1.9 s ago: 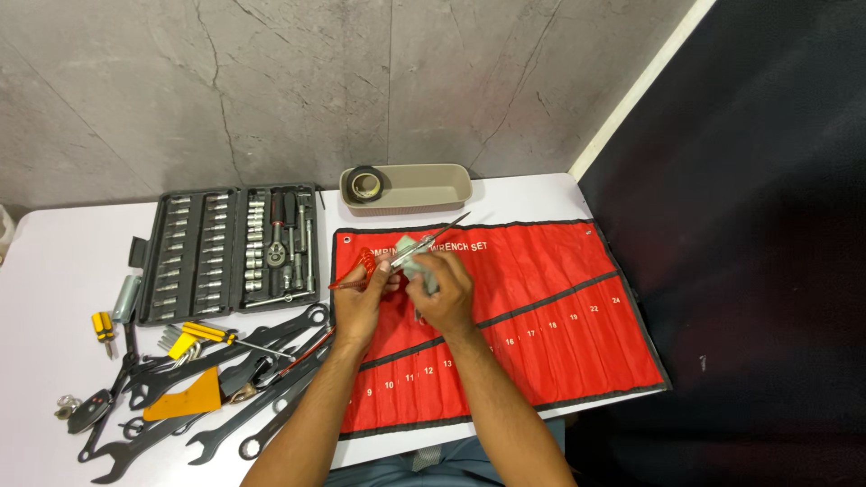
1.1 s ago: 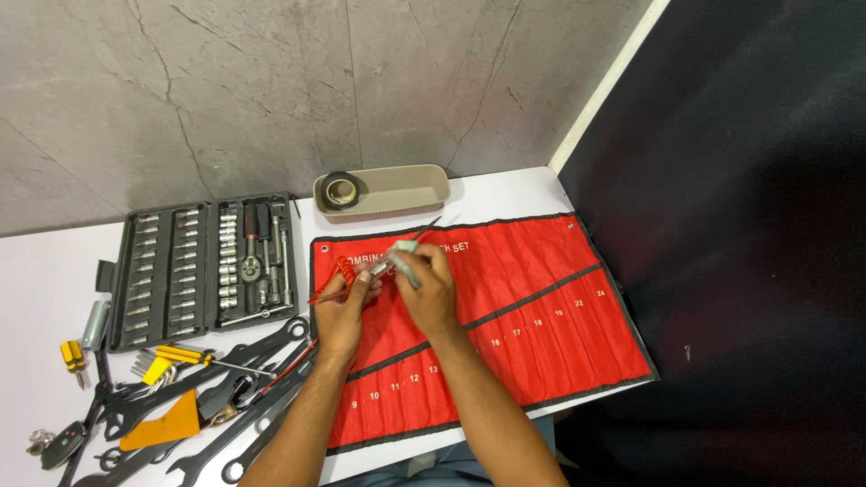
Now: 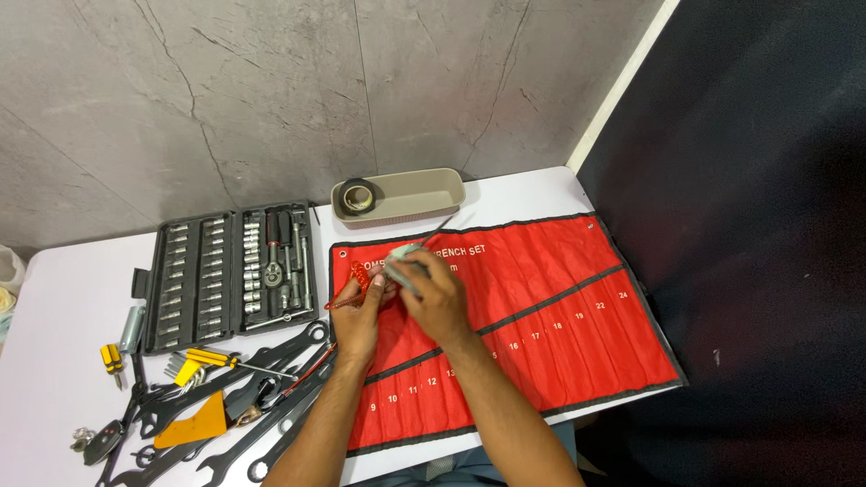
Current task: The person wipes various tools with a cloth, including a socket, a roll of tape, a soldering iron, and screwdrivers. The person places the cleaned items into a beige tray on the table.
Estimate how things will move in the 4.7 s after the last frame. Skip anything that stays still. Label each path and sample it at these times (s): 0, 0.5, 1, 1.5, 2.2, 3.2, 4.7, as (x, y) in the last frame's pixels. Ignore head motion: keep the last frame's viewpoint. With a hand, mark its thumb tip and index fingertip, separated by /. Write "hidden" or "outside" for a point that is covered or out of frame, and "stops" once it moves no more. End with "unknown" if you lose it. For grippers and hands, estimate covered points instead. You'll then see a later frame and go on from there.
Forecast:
clear probe tester with red coiled cord: (402, 257) (401, 255) (424, 271) (399, 267) (400, 259) (400, 263) (412, 269)
pale green cloth: (402, 265) (395, 271) (452, 242) (406, 263) (389, 275) (429, 243) (450, 240)
left hand: (378, 279)/(382, 270) (381, 279)/(382, 266) (408, 303)/(407, 279) (393, 296)/(385, 276) (379, 281)/(377, 263) (385, 290)/(381, 272) (395, 312)/(396, 288)
right hand: (407, 287)/(392, 259) (402, 291)/(386, 267) (454, 257)/(449, 227) (417, 282)/(402, 256) (400, 291)/(381, 272) (438, 265)/(426, 234) (458, 255)/(451, 224)

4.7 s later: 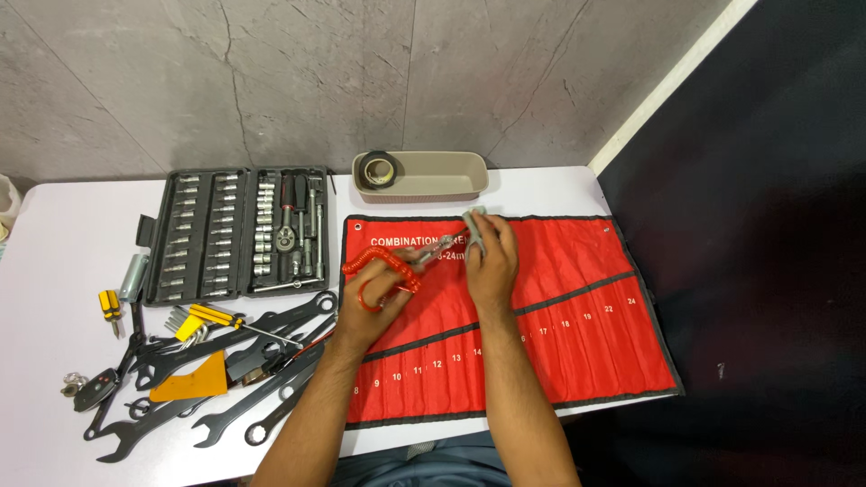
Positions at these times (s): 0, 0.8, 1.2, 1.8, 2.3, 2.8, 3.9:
clear probe tester with red coiled cord: (433, 252) (400, 236) (386, 231) (397, 251) (427, 226) (424, 229) (425, 239)
pale green cloth: (474, 227) (448, 244) (413, 266) (418, 284) stops
left hand: (411, 293)/(416, 269) (378, 247)/(380, 243) (364, 245)/(362, 237) (382, 256)/(379, 246) (356, 251)/(349, 230) (385, 258)/(379, 231) (406, 251)/(412, 226)
right hand: (477, 243)/(477, 211) (449, 255)/(448, 237) (404, 284)/(405, 263) (414, 261)/(410, 239) (446, 240)/(449, 219) (442, 246)/(446, 226) (449, 245)/(441, 229)

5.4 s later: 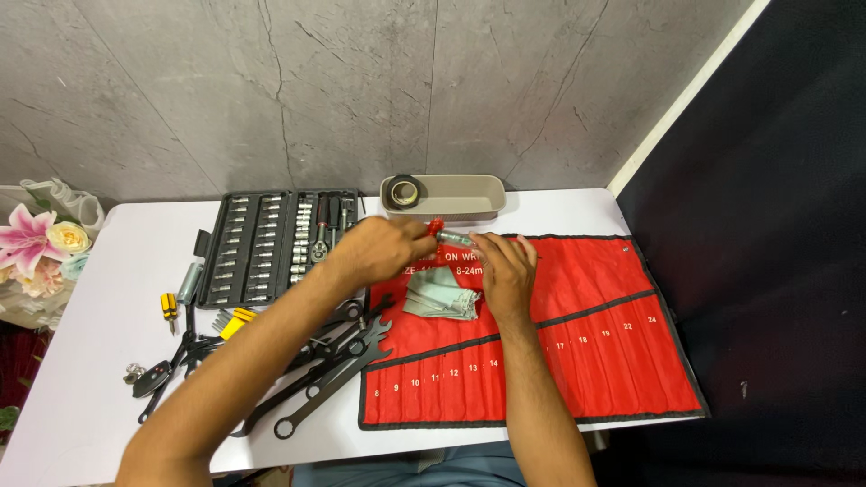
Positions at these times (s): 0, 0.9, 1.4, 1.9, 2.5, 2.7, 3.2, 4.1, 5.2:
clear probe tester with red coiled cord: (455, 238) (482, 228) (449, 249) (465, 239) (459, 228) (445, 215) (434, 195) (435, 201) (440, 202)
pale green cloth: (441, 295) (441, 295) (441, 295) (441, 295) (441, 295) (441, 295) (441, 295) (441, 295) (423, 292)
left hand: (418, 251)/(428, 242) (425, 263)/(432, 249) (439, 239)/(446, 233) (438, 232)/(440, 246) (420, 225)/(415, 207) (408, 205)/(412, 198) (394, 205)/(390, 183) (388, 200)/(394, 193) (394, 298)/(390, 281)
right hand: (477, 251)/(473, 235) (486, 244)/(497, 228) (471, 255)/(467, 243) (481, 249)/(485, 235) (476, 244)/(480, 227) (472, 229)/(468, 212) (461, 198)/(449, 185) (456, 199)/(450, 189) (435, 301)/(419, 274)

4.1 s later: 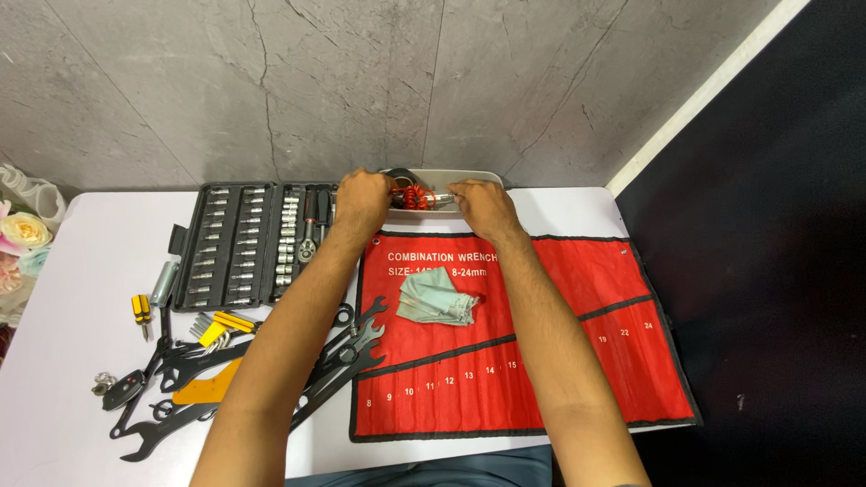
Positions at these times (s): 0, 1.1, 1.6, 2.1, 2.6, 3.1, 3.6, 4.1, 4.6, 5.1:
pale green cloth: (436, 298) (423, 294) (394, 287) (411, 270) (449, 281) (449, 264) (487, 239) (455, 254) (457, 260) (438, 272)
long yellow and black screwdriver: (252, 327) (252, 327) (251, 348) (248, 340) (394, 255) (447, 244) (455, 269) (437, 262) (443, 254) (412, 248)
left hand: (385, 196)/(392, 188) (393, 304)/(390, 285) (240, 344)/(265, 330) (242, 337)/(257, 322) (396, 265)/(393, 246) (431, 268)/(435, 249) (439, 288)/(446, 267) (423, 270)/(428, 259) (428, 270)/(432, 252) (422, 271)/(412, 240)
right hand: (458, 197)/(451, 187) (436, 306)/(419, 278) (398, 302)/(390, 275) (413, 283)/(412, 258) (446, 285)/(443, 265) (455, 268)/(465, 252) (482, 262)/(492, 230) (460, 272)/(462, 244) (456, 273)/(457, 245) (431, 292)/(437, 259)

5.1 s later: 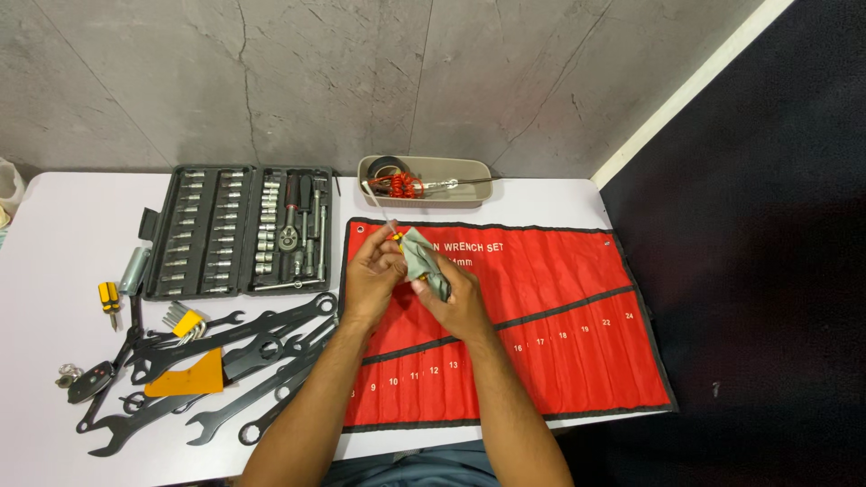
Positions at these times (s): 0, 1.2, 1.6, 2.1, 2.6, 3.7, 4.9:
pale green cloth: (424, 261) (424, 251) (422, 251) (426, 252) (416, 277) (459, 240) (457, 244)
long yellow and black screwdriver: (398, 237) (405, 249) (404, 251) (409, 253) (383, 246) (422, 254) (423, 245)
left hand: (407, 261)/(397, 229) (405, 254)/(405, 245) (405, 255)/(400, 252) (410, 256)/(401, 245) (373, 237)/(382, 236) (417, 265)/(414, 253) (404, 254)/(399, 240)
right hand: (416, 282)/(423, 248) (427, 280)/(421, 241) (423, 280)/(421, 244) (428, 272)/(426, 248) (422, 292)/(423, 283) (455, 259)/(459, 246) (452, 260)/(457, 234)

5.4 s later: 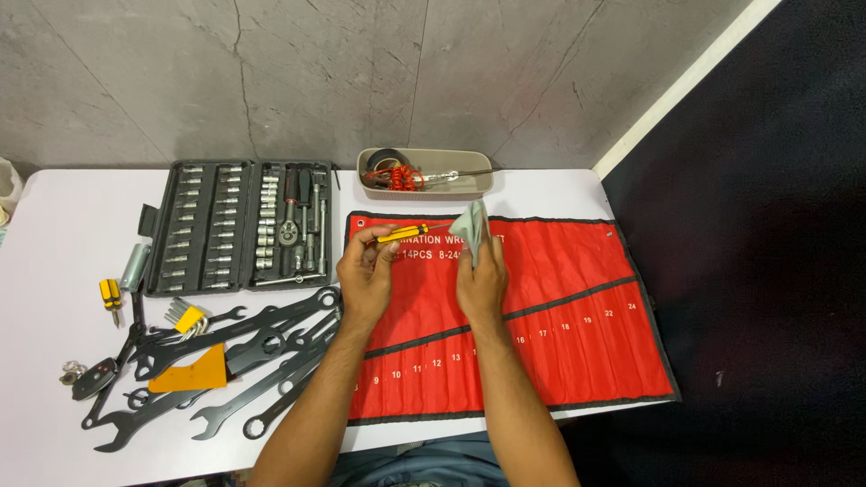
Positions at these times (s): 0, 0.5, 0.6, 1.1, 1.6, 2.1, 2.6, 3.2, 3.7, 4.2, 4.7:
pale green cloth: (472, 227) (445, 236) (464, 227) (423, 244) (506, 225) (501, 222) (496, 222) (474, 223) (361, 229) (247, 257) (245, 265)
long yellow and black screwdriver: (422, 230) (422, 235) (426, 233) (421, 241) (413, 188) (443, 153) (444, 159) (413, 159) stops
left hand: (396, 244)/(389, 232) (396, 243)/(391, 241) (394, 242)/(390, 241) (406, 254)/(402, 243) (390, 202)/(379, 186) (423, 148)/(415, 133) (426, 151)/(421, 141) (435, 176)/(431, 167) (332, 239)/(325, 229) (191, 308)/(177, 300) (181, 326)/(145, 315)
right hand: (467, 249)/(482, 211) (445, 261)/(457, 215) (462, 254)/(479, 210) (429, 270)/(429, 228) (494, 237)/(499, 225) (491, 238)/(501, 218) (487, 239)/(499, 218) (470, 241)/(485, 210) (368, 249)/(365, 218) (256, 276)/(253, 247) (253, 280)/(251, 253)

